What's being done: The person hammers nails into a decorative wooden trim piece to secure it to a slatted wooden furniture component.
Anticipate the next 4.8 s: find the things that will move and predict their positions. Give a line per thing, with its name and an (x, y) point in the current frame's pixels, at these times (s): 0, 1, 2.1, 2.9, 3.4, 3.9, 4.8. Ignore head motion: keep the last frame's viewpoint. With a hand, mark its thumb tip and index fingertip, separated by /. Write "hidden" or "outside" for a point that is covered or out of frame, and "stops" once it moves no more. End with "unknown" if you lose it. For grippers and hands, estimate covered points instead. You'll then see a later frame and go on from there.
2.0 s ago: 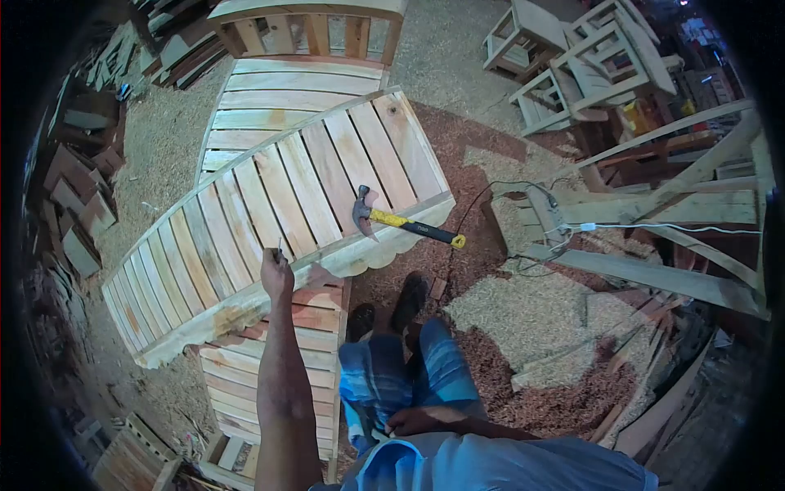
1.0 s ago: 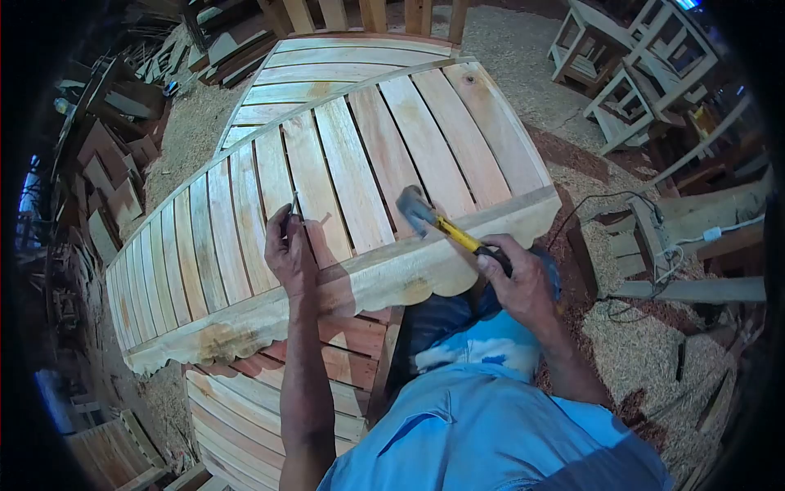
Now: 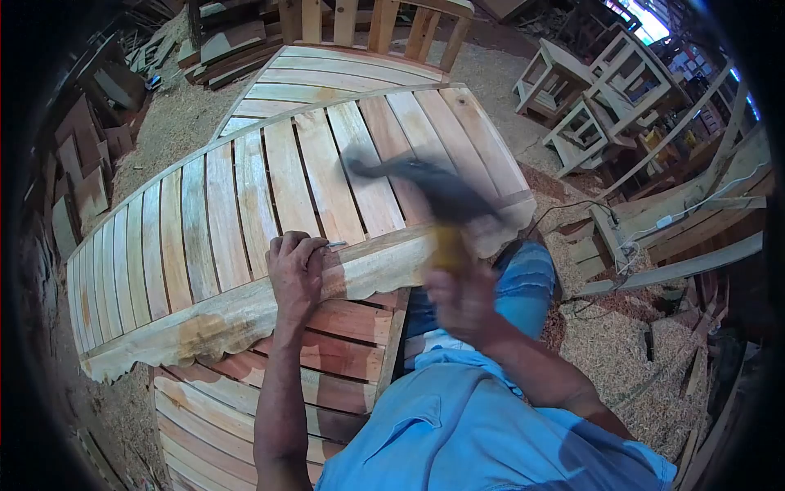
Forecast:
claw hammer with yellow and black handle: (449, 245) (403, 260) (480, 228) (446, 246) (682, 234) (494, 233) (488, 244)
metal nail punch: (331, 245) (330, 246) (341, 232) (373, 231) (384, 226) (379, 217) (411, 214)
left hand: (319, 253)/(322, 243) (318, 254)/(321, 245) (328, 241)/(329, 234) (356, 241)/(360, 232) (370, 231)/(372, 224) (368, 229)/(370, 225) (399, 221)/(400, 215)
right hand: (423, 278)/(430, 234) (408, 283)/(409, 232) (472, 255)/(494, 201) (449, 270)/(453, 223) (731, 225)/(722, 175) (490, 257)/(512, 210) (486, 268)/(502, 225)

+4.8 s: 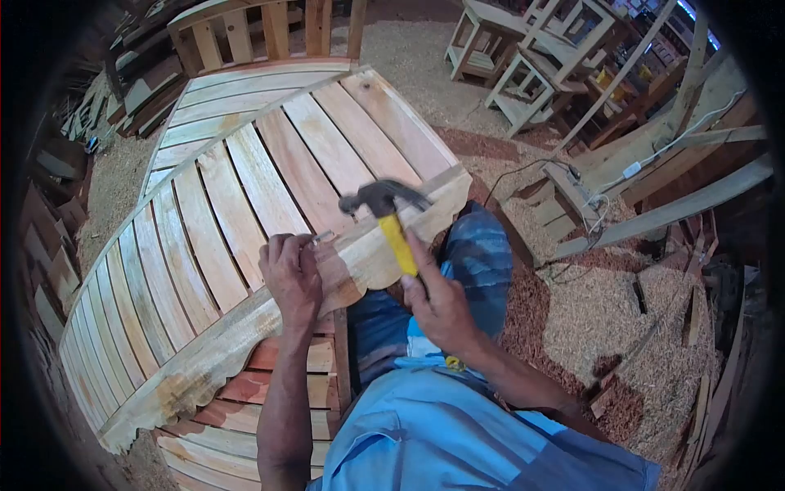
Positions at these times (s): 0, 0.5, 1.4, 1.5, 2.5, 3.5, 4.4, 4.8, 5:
claw hammer with yellow and black handle: (402, 255) (667, 244) (665, 225) (667, 215) (673, 221) (470, 169) (427, 178) (558, 122) (495, 173)
metal nail punch: (320, 236) (334, 231) (358, 214) (359, 214) (370, 205) (299, 284) (323, 196) stops
slatted wooden panel with scalloped trim: (245, 233) (245, 233) (245, 233) (245, 233) (245, 233) (245, 220) (218, 223) stops
left hand: (309, 246)/(308, 240) (321, 239)/(320, 232) (346, 221)/(346, 216) (347, 221)/(347, 215) (359, 211)/(358, 205) (288, 296)/(285, 290) (311, 205)/(311, 200) stops
right hand: (406, 282)/(414, 229) (765, 269)/(727, 204) (631, 187)/(683, 131) (622, 191)/(684, 129) (717, 192)/(706, 138) (456, 164)/(462, 168) (414, 181)/(424, 173) (496, 146)/(492, 94) (409, 204)/(409, 158)

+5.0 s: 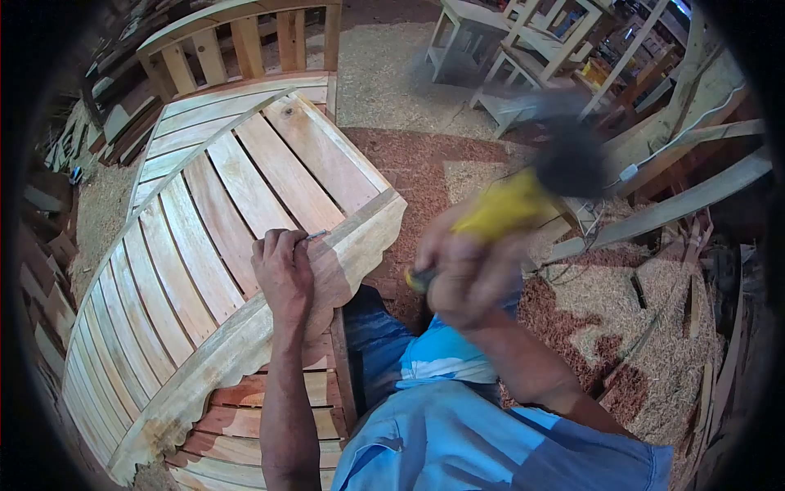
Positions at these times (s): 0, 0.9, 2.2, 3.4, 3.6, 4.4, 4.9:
claw hammer with yellow and black handle: (497, 211) (664, 193) (393, 233) (417, 192) (483, 143) (610, 103) (399, 215)
metal nail punch: (314, 236) (322, 224) (318, 223) (331, 177) (331, 180) (332, 180) (326, 173)
left hand: (303, 243)/(302, 238) (309, 229)/(308, 224) (301, 226)/(300, 221) (317, 181)/(315, 178) stops
right hand: (405, 249)/(402, 200) (610, 191)/(657, 105) (386, 238)/(389, 201) (402, 192)/(414, 171) (469, 153)/(500, 100) (648, 91)/(655, 42) (396, 232)/(403, 183)

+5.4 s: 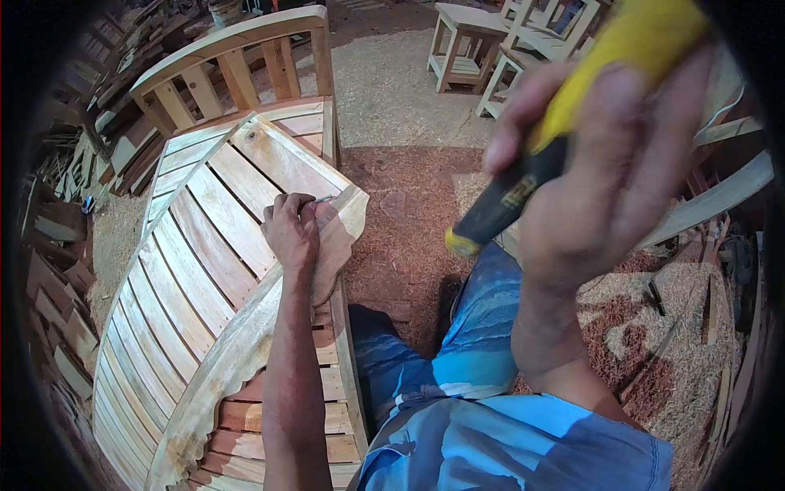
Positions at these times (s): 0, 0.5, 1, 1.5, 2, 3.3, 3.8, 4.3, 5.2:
claw hammer with yellow and black handle: (577, 104) (402, 211) (565, 123) (495, 93) (394, 216) (394, 227) (476, 198) (479, 153) (231, 418)
metal nail punch: (321, 200) (313, 198) (324, 201) (322, 201) (307, 192) hidden hidden (276, 460) (206, 416)
slatted wooden panel with scalloped trim: (211, 282) (211, 282) (211, 282) (211, 282) (211, 282) (178, 302) (218, 294) (230, 312) (196, 364)
left hand: (311, 204)/(309, 201) (304, 204)/(303, 199) (312, 207)/(311, 202) (312, 205)/(309, 201) (302, 208)/(299, 203) (163, 442)/(170, 429) (203, 460)/(207, 450) (295, 473)/(280, 457) (204, 424)/(199, 420)

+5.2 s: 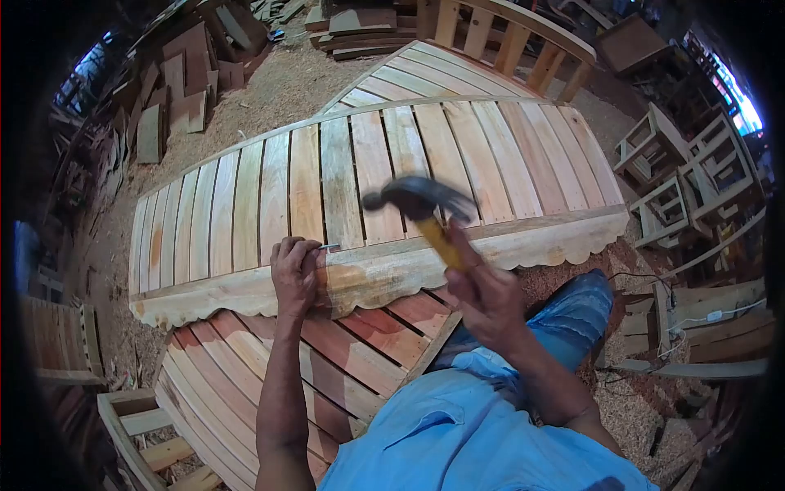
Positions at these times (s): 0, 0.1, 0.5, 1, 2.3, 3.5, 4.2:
claw hammer with yellow and black handle: (446, 249) (484, 200) (385, 256) (386, 257) (518, 146) (396, 269) (406, 269)
metal nail punch: (326, 247) (327, 246) (326, 250) (329, 248) (338, 245) stops
right hand: (449, 277)/(455, 222) (469, 241)/(505, 154) (395, 278)/(380, 238) (395, 283)/(375, 240) (474, 213)/(532, 89) (411, 286)/(410, 240) (413, 298)/(408, 253)

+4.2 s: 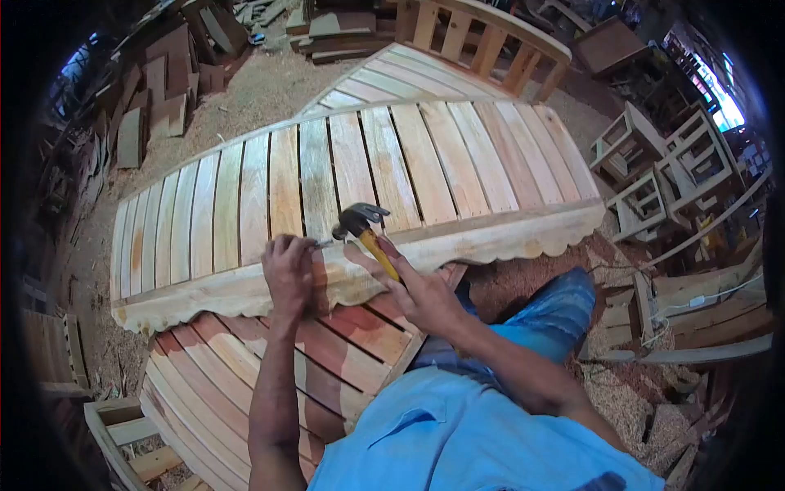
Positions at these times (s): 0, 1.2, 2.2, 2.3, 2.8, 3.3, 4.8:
claw hammer with yellow and black handle: (385, 264) (638, 210) (427, 257) (461, 246) (659, 221) (531, 194) (580, 218)
metal nail punch: (321, 244) (347, 236) (349, 240) (347, 232) (362, 236) (349, 227) (358, 212)
left hand: (304, 250)/(307, 241) (334, 244)/(336, 235) (334, 247)/(335, 239) (337, 241)/(337, 234) (348, 242)/(350, 233) (340, 236)/(341, 228) (347, 221)/(347, 215)
right hand: (393, 292)/(387, 247) (709, 213)/(623, 198) (427, 281)/(440, 225) (456, 269)/(477, 210) (731, 235)/(657, 196) (508, 234)/(538, 169) (535, 251)/(588, 183)

